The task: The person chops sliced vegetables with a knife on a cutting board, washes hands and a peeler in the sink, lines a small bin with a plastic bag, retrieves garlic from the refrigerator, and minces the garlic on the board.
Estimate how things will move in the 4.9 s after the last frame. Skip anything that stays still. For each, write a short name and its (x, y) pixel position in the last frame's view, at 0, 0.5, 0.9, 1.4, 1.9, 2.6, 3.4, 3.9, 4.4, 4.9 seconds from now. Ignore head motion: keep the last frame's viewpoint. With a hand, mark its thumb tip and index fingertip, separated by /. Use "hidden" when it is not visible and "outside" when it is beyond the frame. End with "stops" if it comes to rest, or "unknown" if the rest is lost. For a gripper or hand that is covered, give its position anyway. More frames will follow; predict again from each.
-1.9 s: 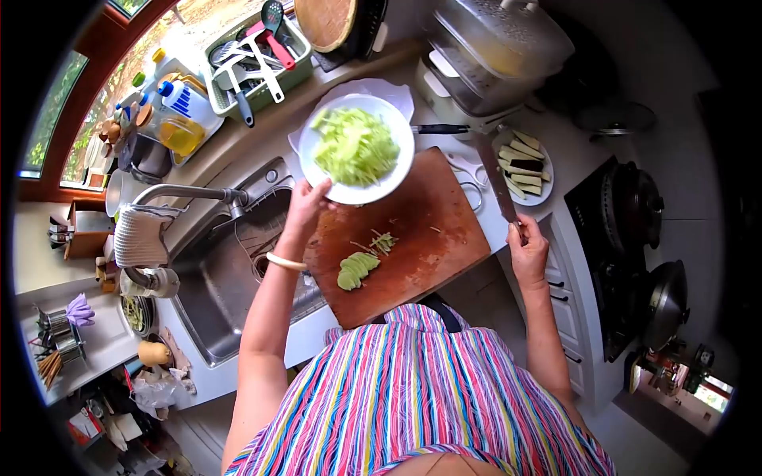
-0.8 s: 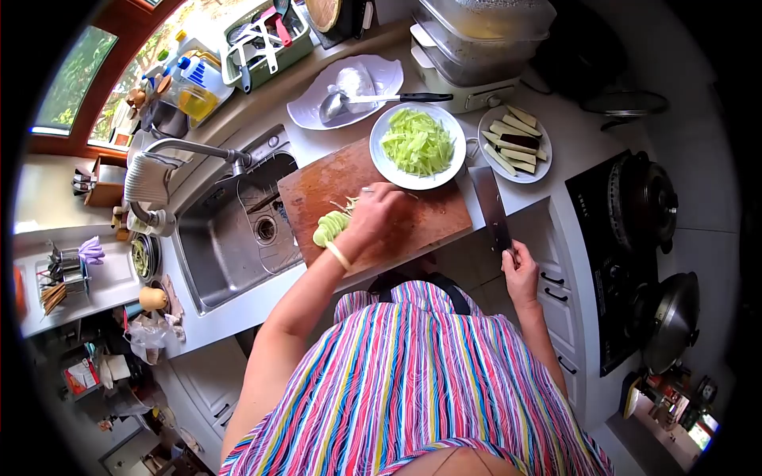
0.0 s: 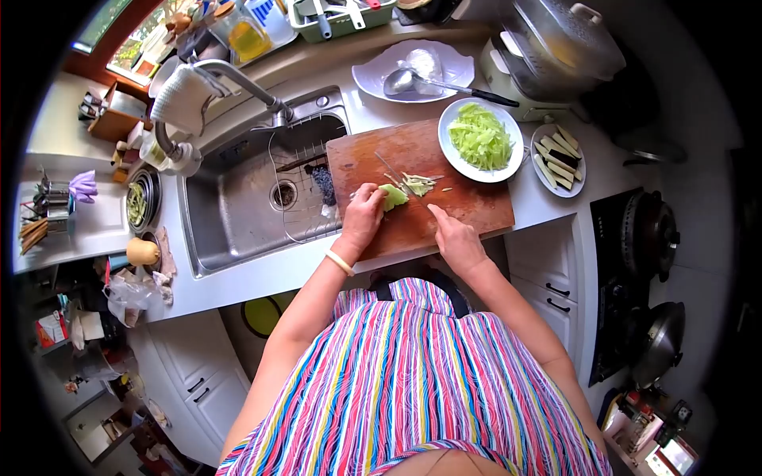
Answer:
cleaver with black handle: (407, 186) (388, 187) (396, 190) (389, 192) (384, 188) (389, 196) (387, 197) (381, 195) stops
left hand: (381, 201)/(385, 193) (382, 200)/(383, 193) (381, 200)/(382, 191) (381, 203)/(383, 195) (381, 204)/(381, 196) (377, 206)/(376, 198) (368, 209)/(367, 200) (375, 208)/(376, 198) stops
right hand: (439, 229)/(432, 205) (426, 226)/(420, 207) (426, 222)/(424, 211) (421, 222)/(419, 212) (419, 223)/(418, 215) (420, 228)/(421, 219) (419, 233)/(421, 224) (414, 232)/(417, 225) stops

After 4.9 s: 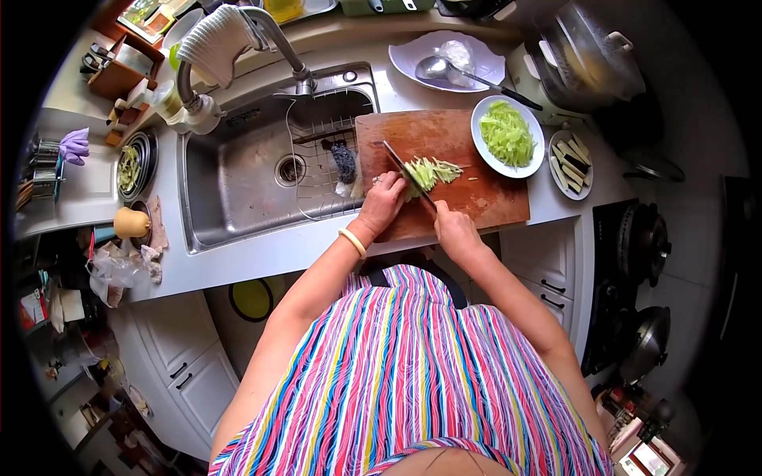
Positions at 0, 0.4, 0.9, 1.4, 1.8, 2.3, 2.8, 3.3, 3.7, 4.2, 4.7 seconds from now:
left hand: (405, 192)/(405, 184) (402, 191)/(403, 183) (391, 201)/(393, 186) (400, 197)/(401, 186) (401, 192)/(402, 185) (401, 194)/(402, 188) (401, 199)/(401, 193) (396, 198)/(397, 190) stops

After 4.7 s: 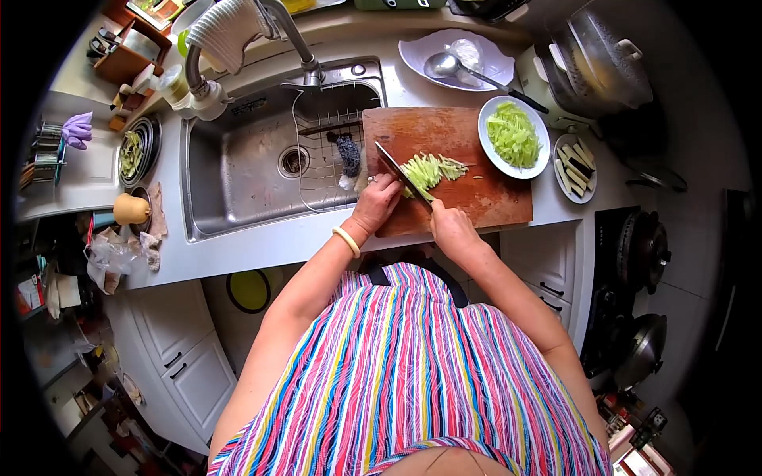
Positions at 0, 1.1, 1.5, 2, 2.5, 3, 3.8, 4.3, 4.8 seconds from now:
cleaver with black handle: (405, 177) (415, 177) (406, 178) (407, 180) (409, 186) (407, 183) (399, 189) (398, 191) (451, 172)
left hand: (399, 193)/(400, 186) (390, 200)/(394, 192) (392, 198)/(394, 189) (399, 197)/(401, 191) (398, 197)/(401, 191) (392, 199)/(395, 192) (390, 199)/(391, 193) (390, 200)/(391, 195) (397, 197)/(384, 180)
right hand: (434, 216)/(438, 209) (438, 214)/(442, 208) (431, 215)/(435, 211) (432, 218)/(437, 213) (433, 220)/(438, 218) (431, 220)/(437, 217) (426, 224)/(432, 221) (427, 227)/(432, 225) (467, 212)/(473, 210)

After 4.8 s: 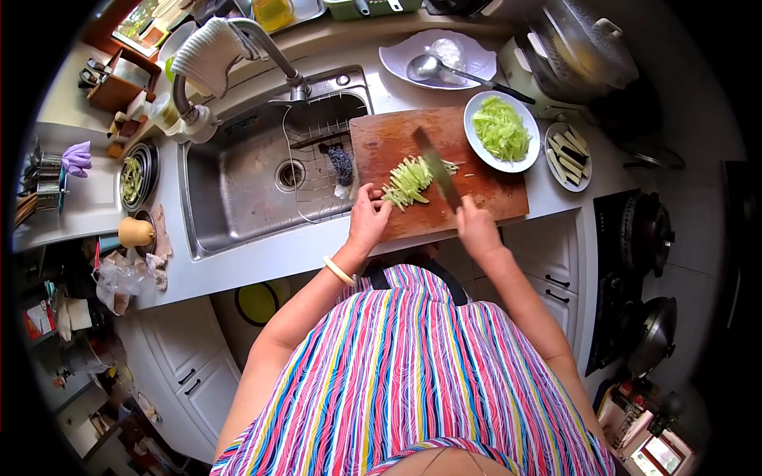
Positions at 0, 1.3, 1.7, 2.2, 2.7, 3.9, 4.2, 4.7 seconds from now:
cleaver with black handle: (439, 173) (536, 146) (542, 140) (525, 155) (515, 173) (509, 193) (469, 217) (424, 201)
pile of green vegetable slices: (410, 181) (519, 129) (498, 128) stops
small bunch of vegetable scraps: (449, 168) (449, 168) (449, 168) (449, 168) (449, 168) (449, 168) (449, 168) (484, 156)
left hand: (388, 202)/(375, 186) (522, 124)/(525, 111) (538, 140)/(540, 134) (434, 132)/(434, 129) (473, 178)/(475, 171) (479, 91)/(481, 88) (411, 173)/(415, 159) (428, 178)/(415, 154)
right hand: (458, 211)/(464, 208) (549, 171)/(548, 178) (552, 165)/(550, 173) (536, 181)/(534, 188) (522, 205)/(519, 206) (543, 217)/(541, 218) (486, 243)/(485, 254) (434, 227)/(434, 236)

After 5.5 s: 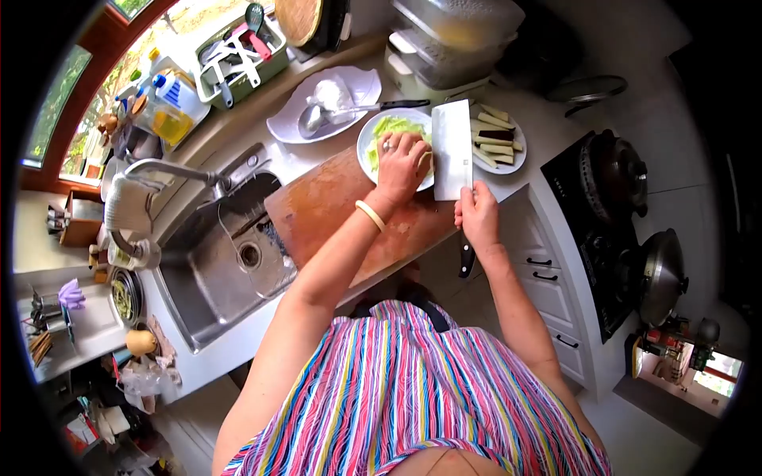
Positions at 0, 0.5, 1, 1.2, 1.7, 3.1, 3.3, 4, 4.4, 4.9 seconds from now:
cleaver with black handle: (454, 161) (367, 216) (346, 221) (338, 217) stops
white vegetable peeler: hidden hidden hidden hidden hidden (454, 147) (417, 168) (246, 285) (191, 276) (189, 256)
thin metal faucet lever: hidden hidden hidden hidden hidden hidden hidden (178, 229) (175, 230) (165, 248)
left hand: (426, 157)/(427, 149) (322, 257)/(324, 251) (336, 224)/(332, 221) (397, 180)/(400, 170) (389, 144)/(387, 141) (337, 233)/(342, 240) (348, 251)/(352, 255) (256, 293)/(242, 278) (176, 273)/(190, 261) (190, 244)/(192, 240)
right hand: (463, 187)/(461, 190) (399, 250)/(393, 235) (364, 242)/(353, 235) (368, 231)/(368, 223) (443, 162)/(443, 166) (457, 166)/(453, 155) (463, 184)/(463, 178) (240, 260)/(248, 257) (197, 225)/(204, 219) (185, 255)/(189, 254)

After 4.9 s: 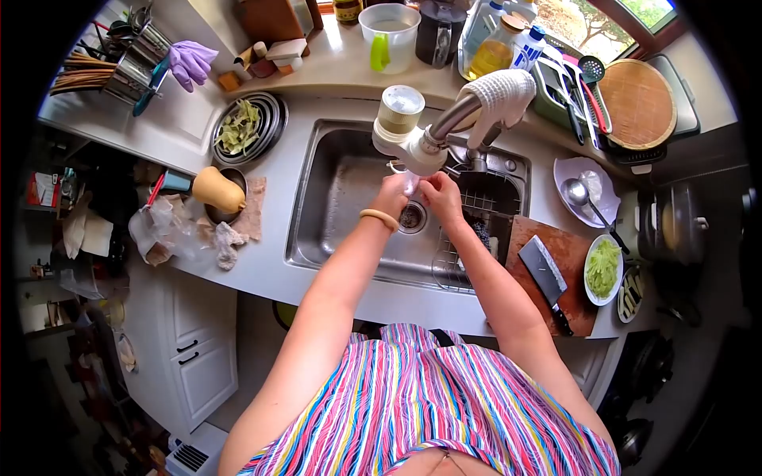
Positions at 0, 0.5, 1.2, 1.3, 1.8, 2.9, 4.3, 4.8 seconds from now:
white vegetable peeler: (408, 182) (397, 200) (398, 193) (398, 191) (401, 199) (381, 176) (391, 207) (401, 195)
left hand: (415, 172)/(415, 167) (400, 192)/(407, 207) (403, 195)/(401, 206) (404, 195)/(402, 206) (395, 180)/(408, 192) (397, 182)/(389, 179) (398, 214)/(391, 224) (397, 182)/(403, 190)
right hand: (420, 183)/(422, 184) (413, 183)/(405, 191) (404, 183)/(400, 185) (403, 177)/(401, 182) (407, 189)/(402, 193) (404, 182)/(390, 184) (403, 201)/(406, 198) (443, 182)/(442, 185)

